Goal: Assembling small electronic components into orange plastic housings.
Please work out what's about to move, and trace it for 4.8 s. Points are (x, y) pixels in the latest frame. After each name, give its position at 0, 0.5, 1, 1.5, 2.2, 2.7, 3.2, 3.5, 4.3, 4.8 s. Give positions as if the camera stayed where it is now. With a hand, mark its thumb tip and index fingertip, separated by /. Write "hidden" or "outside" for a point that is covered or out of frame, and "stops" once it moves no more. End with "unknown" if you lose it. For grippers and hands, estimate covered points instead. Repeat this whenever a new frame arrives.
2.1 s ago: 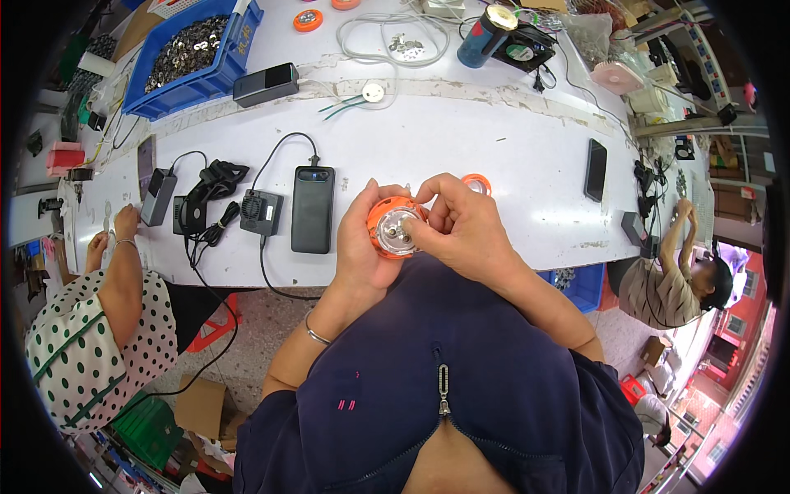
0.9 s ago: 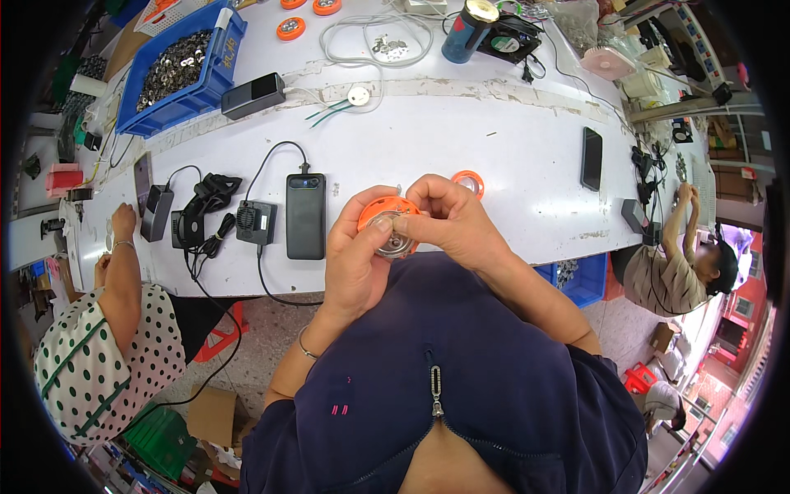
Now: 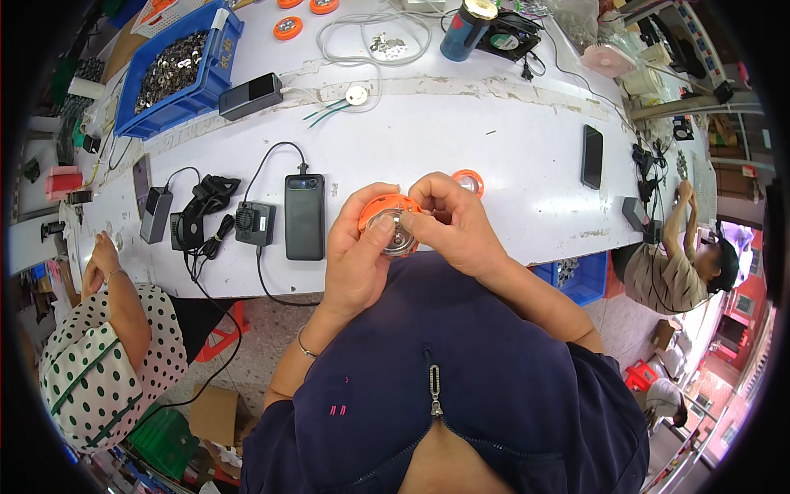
left hand: (387, 218)/(393, 186) (386, 221)/(388, 186) (377, 206)/(385, 182) (376, 207)/(384, 185) (372, 204)/(375, 180) (387, 218)/(387, 183) (387, 243)/(382, 178) (387, 246)/(385, 178) (390, 232)/(381, 176) (380, 226)/(379, 191)
right hand: (403, 223)/(413, 218) (399, 220)/(408, 214) (400, 207)/(403, 205) (401, 222)/(402, 211) (399, 232)/(395, 204) (408, 228)/(407, 205) (407, 226)/(410, 206) (410, 225)/(412, 206) (405, 218)/(408, 200) (405, 216)/(407, 206)

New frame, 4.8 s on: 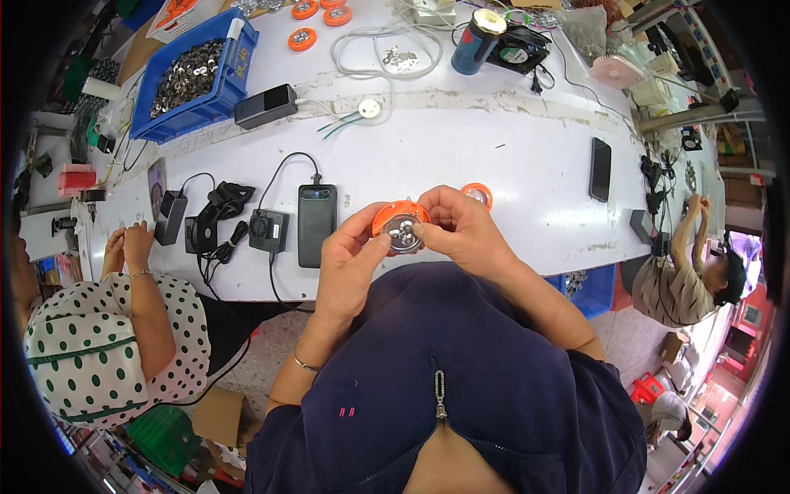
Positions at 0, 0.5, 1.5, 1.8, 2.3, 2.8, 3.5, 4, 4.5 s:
clear round plastic lens: (475, 196) (475, 196) (473, 200) (472, 200) (455, 190) (461, 191) (411, 235) stops
orange plastic cover ring: (475, 196) (475, 196) (473, 200) (470, 200) (455, 190) (460, 190) stops
left hand: (390, 238)/(390, 203) (387, 234)/(392, 216) (382, 229)/(390, 217) (388, 226)/(395, 214) (381, 229)/(389, 220) (387, 227)/(393, 217) (401, 228)/(405, 219) (393, 229)/(402, 217) (390, 224)/(403, 212)
right hand: (414, 229)/(416, 219) (413, 233)/(414, 222) (470, 217)/(477, 183) (468, 216)/(476, 180) (454, 208)/(457, 173) (461, 205)/(467, 183) (419, 250)/(412, 216) stops

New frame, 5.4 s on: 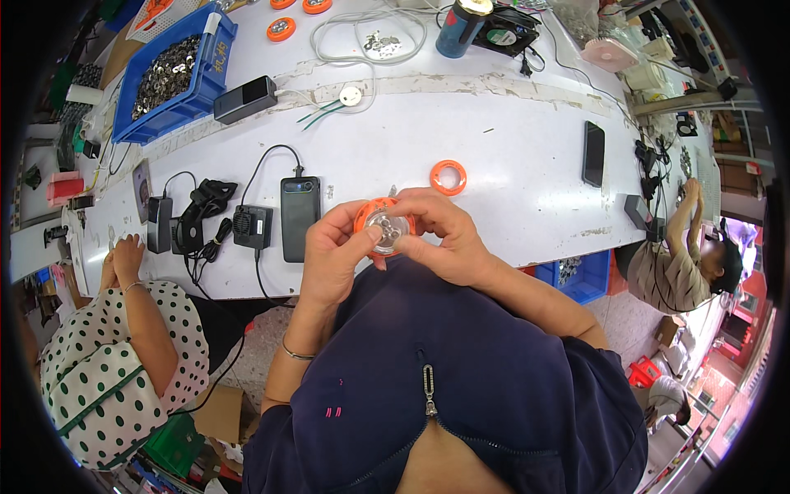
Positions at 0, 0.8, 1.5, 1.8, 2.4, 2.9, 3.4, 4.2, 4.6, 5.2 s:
left hand: (376, 228)/(381, 206) (384, 236)/(382, 206) (380, 231)/(386, 204) (379, 226)/(386, 202) (374, 214)/(382, 203) (374, 212)/(375, 197) (376, 216)/(377, 198) (377, 217)/(375, 193) (375, 217)/(375, 195) (381, 220)/(383, 189)
right hand: (396, 252)/(393, 216) (406, 234)/(401, 204) (406, 225)/(403, 205) (406, 221)/(405, 204) (397, 208)/(393, 195) (393, 208)/(392, 189) (395, 210)/(394, 191) (395, 213)/(390, 190) (394, 215)/(389, 190) (395, 223)/(391, 198)

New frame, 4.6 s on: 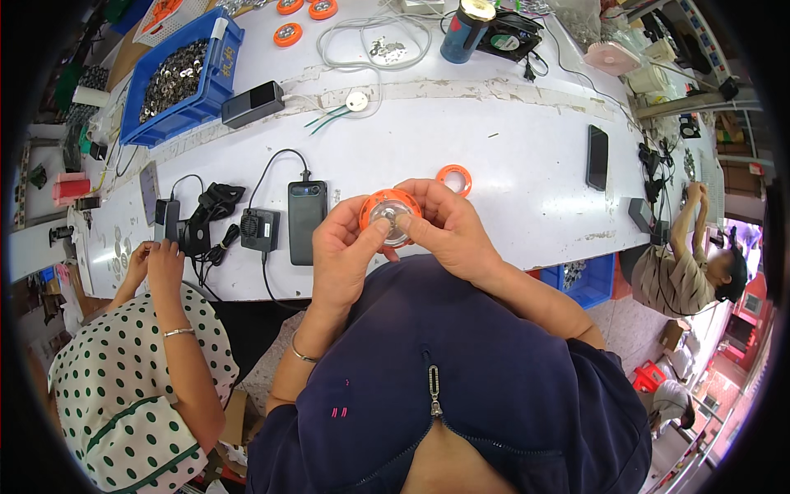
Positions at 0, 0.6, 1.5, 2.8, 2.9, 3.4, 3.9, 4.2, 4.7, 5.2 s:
left hand: (383, 221)/(383, 199) (389, 224)/(390, 193) (388, 219)/(392, 192) (368, 214)/(393, 190) (368, 213)/(393, 190) (374, 214)/(390, 190) (392, 225)/(394, 193) stops
right hand: (401, 219)/(396, 194) (402, 227)/(398, 203) (405, 246)/(394, 200) (399, 243)/(397, 203) (400, 249)/(393, 206) (401, 244)/(395, 207) (399, 250)/(394, 209) (403, 247)/(394, 212) (400, 245)/(394, 212) (403, 246)/(401, 211)

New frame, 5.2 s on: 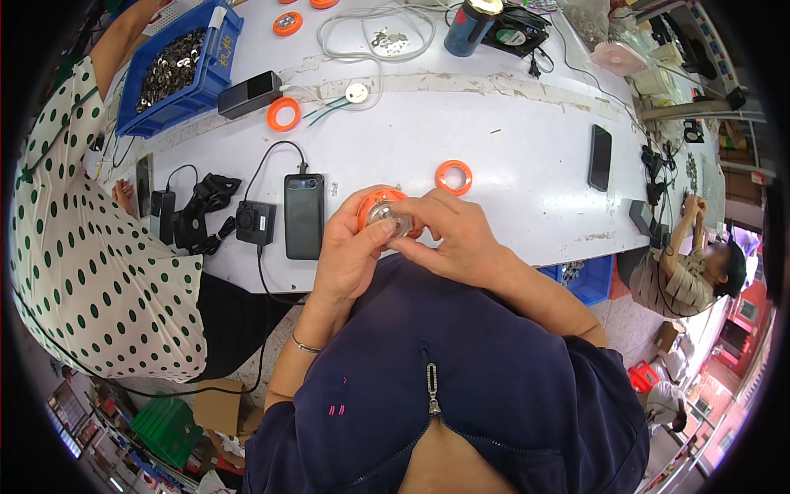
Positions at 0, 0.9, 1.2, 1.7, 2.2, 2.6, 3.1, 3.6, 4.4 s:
orange lamp housing with silver reflector: (384, 216) (380, 214) (384, 224) (388, 233) (390, 231) (389, 229) (389, 227) (393, 230) (400, 221)
clear round plastic lens: (389, 220) (379, 216) (391, 226) (394, 236) (395, 232) (390, 229) (390, 227) (394, 228) (402, 220)
orange plastic cover ring: (453, 178) (441, 181) (387, 228) (390, 240) (391, 236) (389, 229) (388, 227) (393, 229) (400, 220)
left hand: (390, 222)/(391, 190) (378, 211)/(384, 190) (380, 209)/(390, 191) (386, 223)/(395, 199) (373, 219)/(392, 196) (337, 201)/(391, 192) (349, 204)/(388, 190) (386, 225)/(393, 195) (377, 220)/(396, 212)
right hand: (399, 244)/(397, 208) (438, 207)/(448, 153) (401, 258)/(378, 202) (403, 271)/(383, 212) (404, 269)/(385, 209) (401, 257)/(379, 204) (400, 256)/(378, 204) (397, 257)/(385, 206) (415, 196)/(408, 207)

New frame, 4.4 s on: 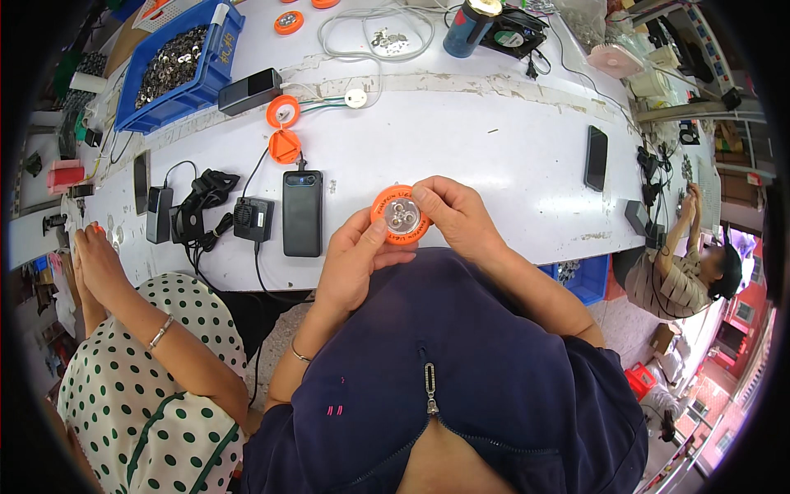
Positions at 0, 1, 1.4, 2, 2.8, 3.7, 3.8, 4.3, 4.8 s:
orange lamp housing with silver reflector: (400, 216) (412, 215) (410, 216) (415, 229) (419, 233) (414, 226) (414, 225) (418, 236) (411, 215)
clear round plastic lens: (401, 215) (413, 213) (412, 217) (418, 233) (422, 238) (415, 225) (415, 225) (419, 238) (413, 217)
orange plastic cover ring: (400, 215) (412, 213) (410, 216) (415, 229) (419, 233) (414, 224) (414, 223) (418, 236) (411, 215)
left hand: (377, 214)/(396, 208) (397, 227)/(392, 197) (393, 221)/(392, 196) (403, 242)/(401, 217) (408, 243)/(408, 217) (390, 215)/(400, 210) (394, 218)/(404, 215) (398, 226)/(406, 222) (396, 220)/(403, 210)
right hand: (415, 191)/(408, 203) (426, 188)/(405, 187) (423, 189)/(401, 187) (425, 208)/(407, 207) (426, 216)/(415, 215) (425, 208)/(412, 211) (427, 206)/(413, 206) (424, 207)/(408, 209) (424, 196)/(405, 195)

